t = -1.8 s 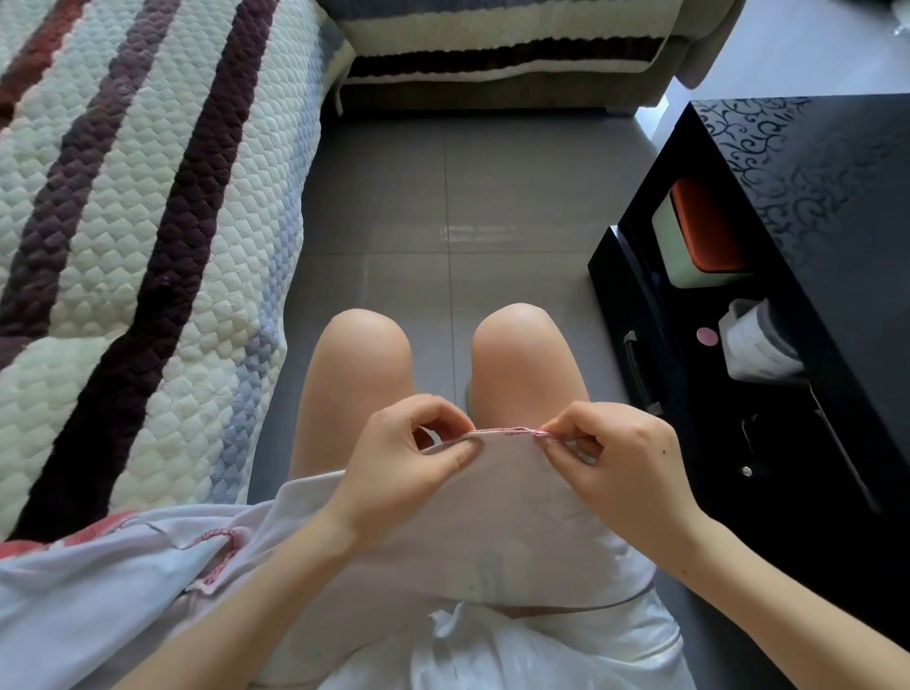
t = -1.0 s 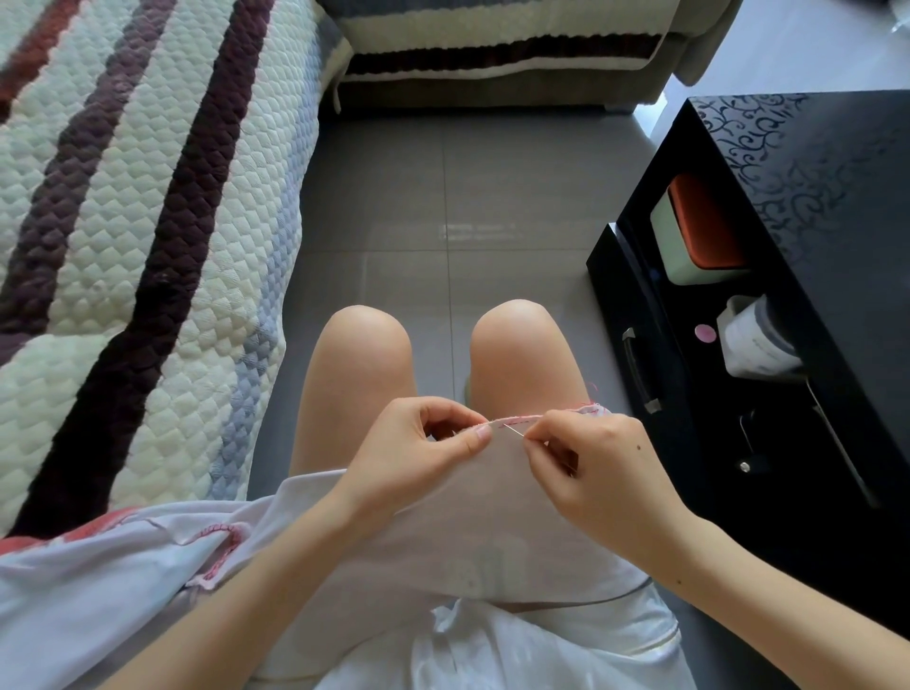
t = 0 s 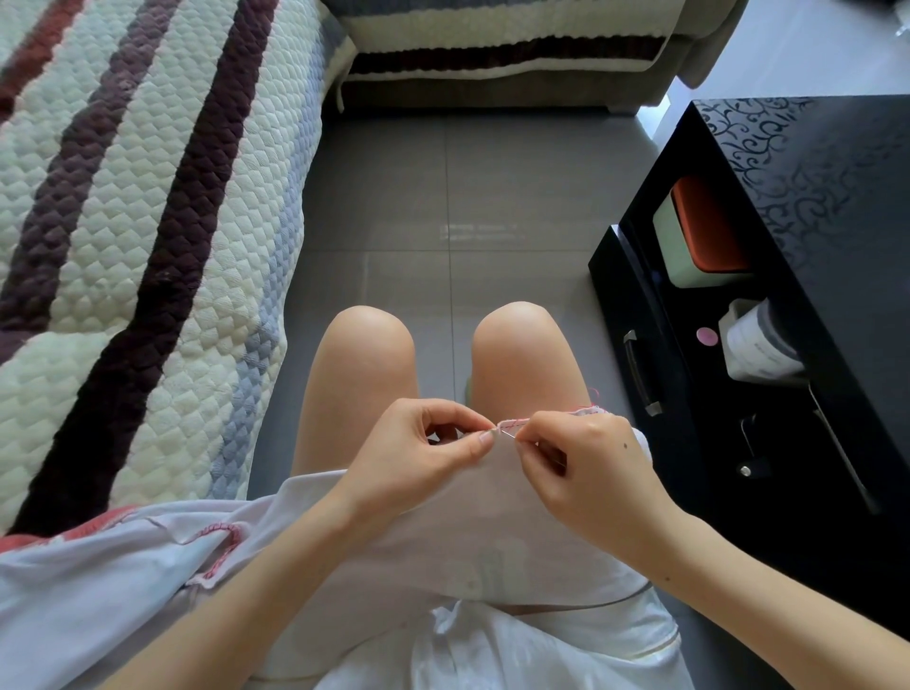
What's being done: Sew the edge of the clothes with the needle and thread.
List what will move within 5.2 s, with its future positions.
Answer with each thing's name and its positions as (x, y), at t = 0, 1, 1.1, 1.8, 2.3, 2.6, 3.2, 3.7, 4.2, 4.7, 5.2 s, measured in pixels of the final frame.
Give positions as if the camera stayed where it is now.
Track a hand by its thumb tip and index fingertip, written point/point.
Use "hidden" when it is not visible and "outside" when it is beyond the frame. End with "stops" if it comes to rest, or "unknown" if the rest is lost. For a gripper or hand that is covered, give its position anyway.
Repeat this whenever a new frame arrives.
sewing needle with red thread: (509, 435) (505, 432) (505, 431) (483, 429) (537, 291) (566, 218) (618, 87) (482, 408) (502, 204) (507, 227) (514, 416)
left hand: (496, 432)/(501, 438) (494, 436)/(510, 448) (493, 438)/(513, 446) (513, 437)/(516, 445) (522, 459)/(514, 458) (504, 444)/(497, 460) (498, 443)/(507, 451) (486, 438)/(499, 449) (498, 448)/(504, 457) (488, 449)/(496, 458) (477, 437)/(477, 458)
right hand: (531, 437)/(531, 459) (527, 436)/(501, 440) (526, 434)/(502, 439) (509, 435)/(508, 444) (502, 427)/(479, 439) (491, 419)/(465, 439) (617, 115)/(613, 113) (486, 419)/(528, 414) (512, 202)/(517, 209) (499, 234)/(508, 218) (510, 429)/(542, 435)

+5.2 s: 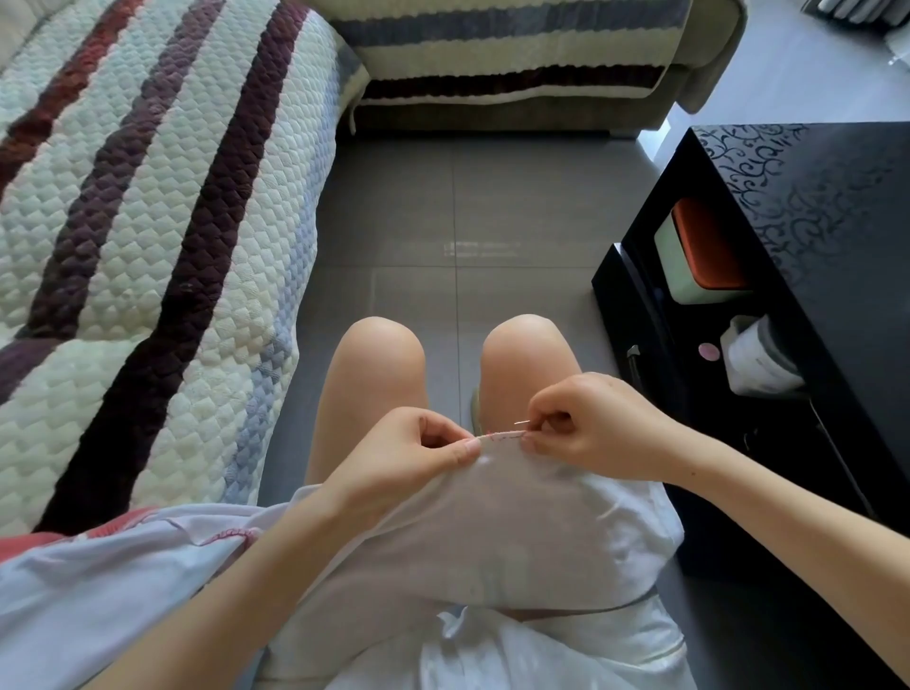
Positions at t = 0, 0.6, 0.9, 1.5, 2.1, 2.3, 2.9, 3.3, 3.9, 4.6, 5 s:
sewing needle with red thread: (522, 423) (505, 439) (503, 443) (503, 447) (507, 443) (507, 444) (503, 440) hidden hidden (557, 212) (528, 239)
left hand: (487, 442)/(487, 462) (481, 438)/(492, 449) (481, 442)/(493, 449) (489, 443)/(493, 457) (496, 440)/(505, 456) (495, 443)/(506, 457) (501, 442)/(512, 454) (503, 444)/(511, 457) (502, 464)/(503, 471) (490, 447)/(512, 451) (479, 447)/(504, 449)
right hand: (517, 435)/(549, 441) (529, 431)/(526, 439) (527, 439)/(529, 455) (517, 443)/(513, 463) (522, 436)/(498, 451) (515, 436)/(501, 452) (510, 441)/(510, 454) (496, 424)/(495, 436) (485, 443)/(461, 453) (545, 221)/(534, 226) (522, 266)/(507, 244)

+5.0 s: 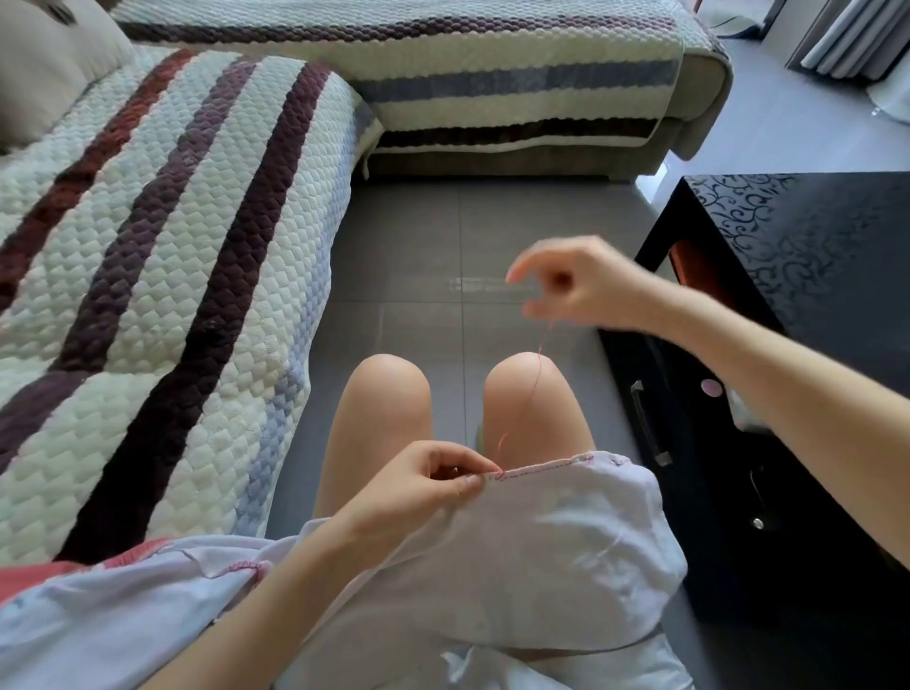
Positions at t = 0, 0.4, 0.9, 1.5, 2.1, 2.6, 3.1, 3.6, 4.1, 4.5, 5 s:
sewing needle with red thread: (532, 283) (501, 436) (519, 258) (525, 337) (534, 439) (504, 477) stops
left hand: (487, 480)/(512, 482) (487, 479)/(508, 480) (499, 494)/(516, 493) (491, 482)/(497, 489) (479, 481)/(479, 496) (486, 473)/(488, 483) (487, 475)/(498, 480) (488, 475)/(494, 489) (491, 477)/(507, 489) (503, 479)/(514, 492) (507, 483)/(512, 495)
right hand: (527, 308)/(513, 287) (500, 438)/(493, 444) (524, 254)/(522, 263) (478, 398)/(476, 395) (545, 438)/(520, 431) (523, 482)/(523, 493) (524, 480)/(522, 493) (520, 478)/(507, 489) (519, 475)/(502, 481) (516, 475)/(507, 488) (512, 474)/(516, 491)

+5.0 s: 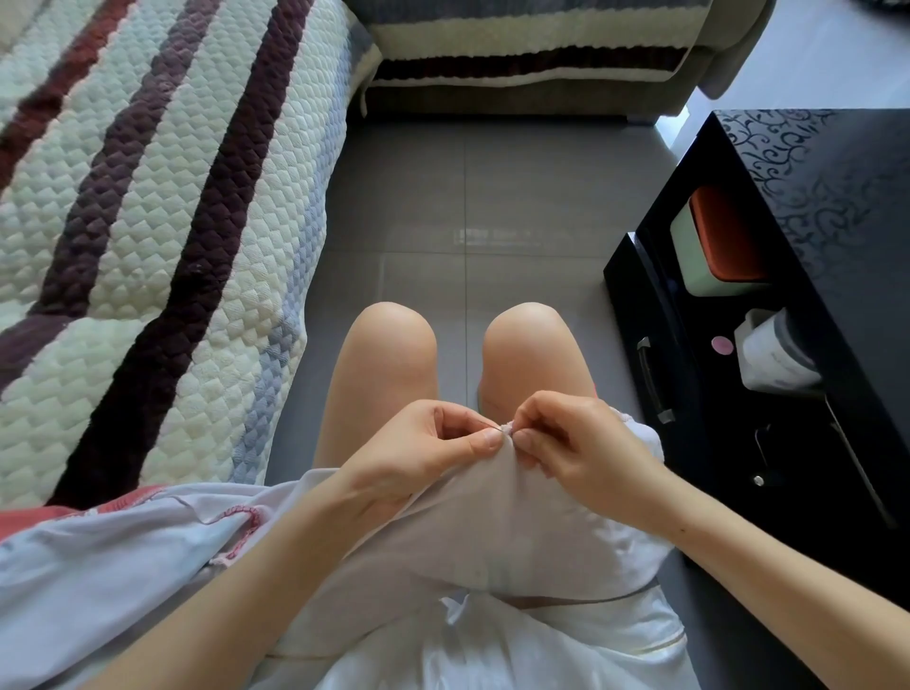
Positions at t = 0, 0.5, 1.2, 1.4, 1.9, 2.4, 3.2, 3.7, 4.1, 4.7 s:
sewing needle with red thread: (500, 431) (560, 325) (644, 174) (704, 90) (509, 397) (555, 186) (516, 411) (506, 409) (500, 428) (495, 437)
left hand: (508, 438)/(513, 449) (518, 443)/(513, 451) (498, 437)/(516, 446) (494, 440)/(519, 442) (498, 435)/(521, 442) (497, 443)/(514, 445) (476, 435)/(481, 445) (477, 434)/(476, 442) (484, 433)/(484, 437) (487, 440)/(491, 448)
right hand: (514, 428)/(517, 446) (489, 415)/(483, 429) (622, 192)/(619, 180) (695, 110)/(703, 105) (514, 381)/(504, 391) (562, 184)/(557, 186) (511, 418)/(549, 429) (526, 398)/(517, 405) (526, 422)/(519, 437) (524, 425)/(528, 448)

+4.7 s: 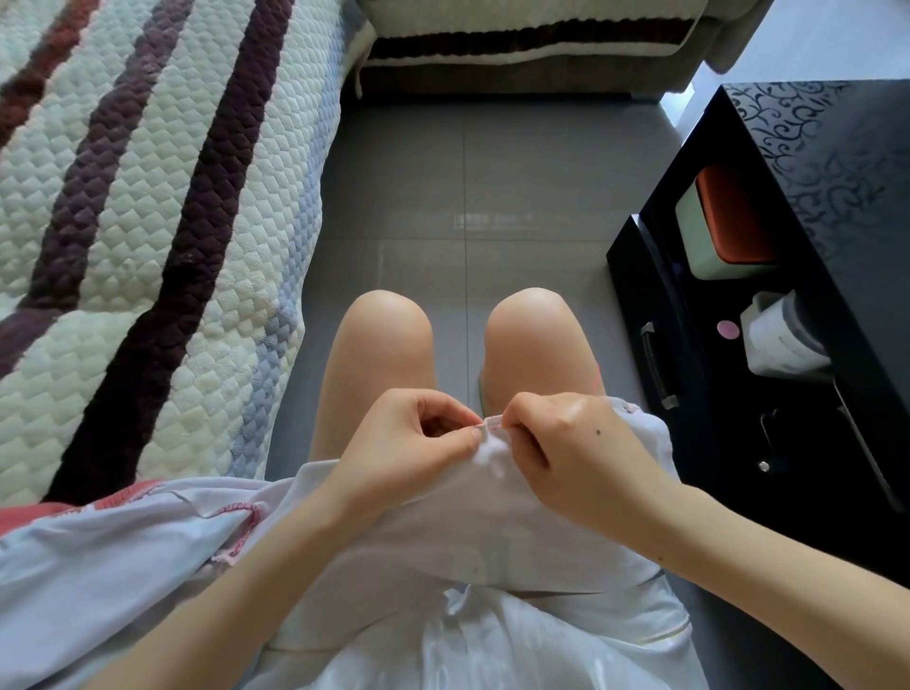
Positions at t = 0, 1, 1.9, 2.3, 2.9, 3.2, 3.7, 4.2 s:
sewing needle with red thread: (496, 428) (502, 417) (498, 422) (506, 412) (516, 399) (520, 393) (594, 202) (508, 402)
left hand: (488, 431)/(492, 439) (506, 424)/(511, 435) (525, 423)/(525, 435) (513, 429)/(508, 467) (498, 432)/(517, 444) (499, 427)/(519, 440) (499, 425)/(511, 438) (490, 425)/(502, 437)
right hand: (525, 416)/(530, 439) (519, 414)/(511, 430) (506, 398)/(502, 412) (494, 348)/(499, 370) (549, 244)/(547, 243) (523, 397)/(507, 407) (609, 198)/(612, 198) (500, 410)/(504, 409)

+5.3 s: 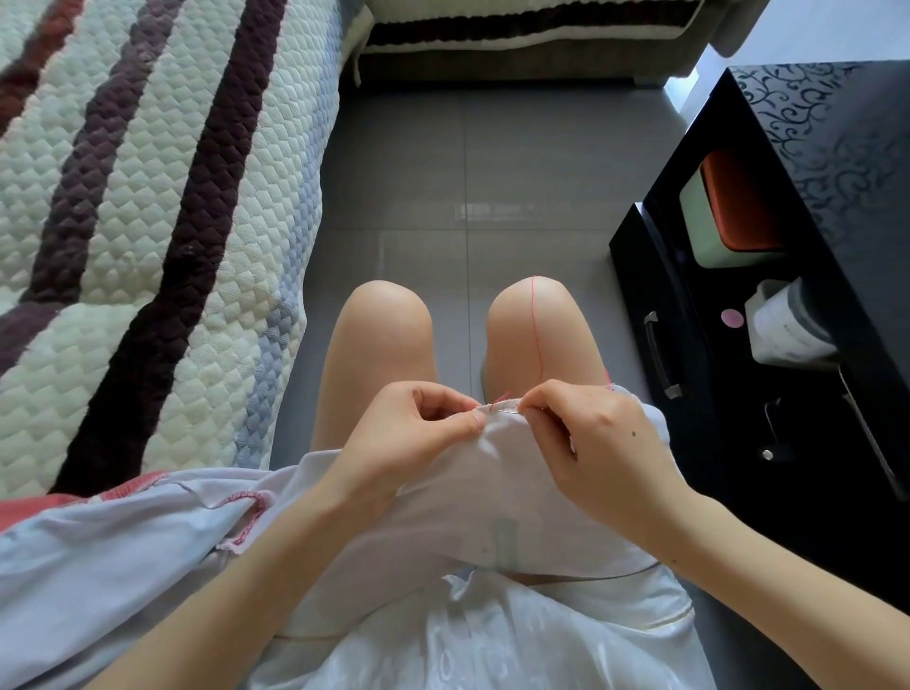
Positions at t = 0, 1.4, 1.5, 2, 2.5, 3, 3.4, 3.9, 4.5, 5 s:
sewing needle with red thread: (509, 408) (506, 407) (503, 408) (500, 403) (533, 323) (564, 250) (587, 195) (555, 301) (537, 351) (522, 393)
left hand: (489, 417)/(493, 424) (502, 414)/(519, 423) (501, 416)/(518, 423) (510, 412)/(514, 416) (517, 412)/(513, 424) (496, 421)/(518, 428) (491, 422)/(512, 428) (492, 423)/(513, 429) (487, 427)/(509, 432) (479, 408)/(484, 424)
right hand: (540, 397)/(531, 416) (521, 402)/(514, 421) (514, 405)/(509, 422) (518, 400)/(513, 400) (497, 382)/(480, 401) (567, 244)/(573, 244) (584, 207)/(588, 201) (544, 310)/(548, 309) (576, 268)/(569, 209) (524, 385)/(527, 393)

